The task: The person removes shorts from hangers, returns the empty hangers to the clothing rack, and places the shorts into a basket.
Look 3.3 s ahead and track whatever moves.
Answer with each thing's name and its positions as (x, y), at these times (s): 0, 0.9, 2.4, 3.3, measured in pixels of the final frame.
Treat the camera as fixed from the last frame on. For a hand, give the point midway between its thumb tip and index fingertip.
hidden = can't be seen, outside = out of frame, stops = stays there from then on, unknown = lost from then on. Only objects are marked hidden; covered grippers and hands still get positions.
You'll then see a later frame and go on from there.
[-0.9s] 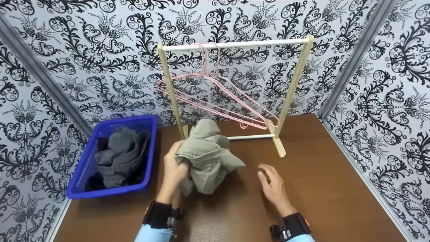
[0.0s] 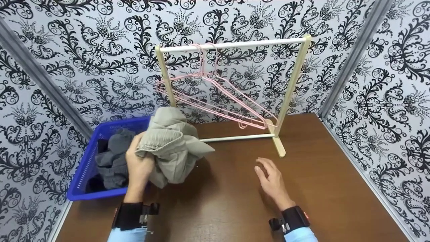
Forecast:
khaki shorts: (172, 145) (129, 136) (126, 149) (124, 152)
left hand: (151, 140) (105, 131) (120, 154) (136, 168)

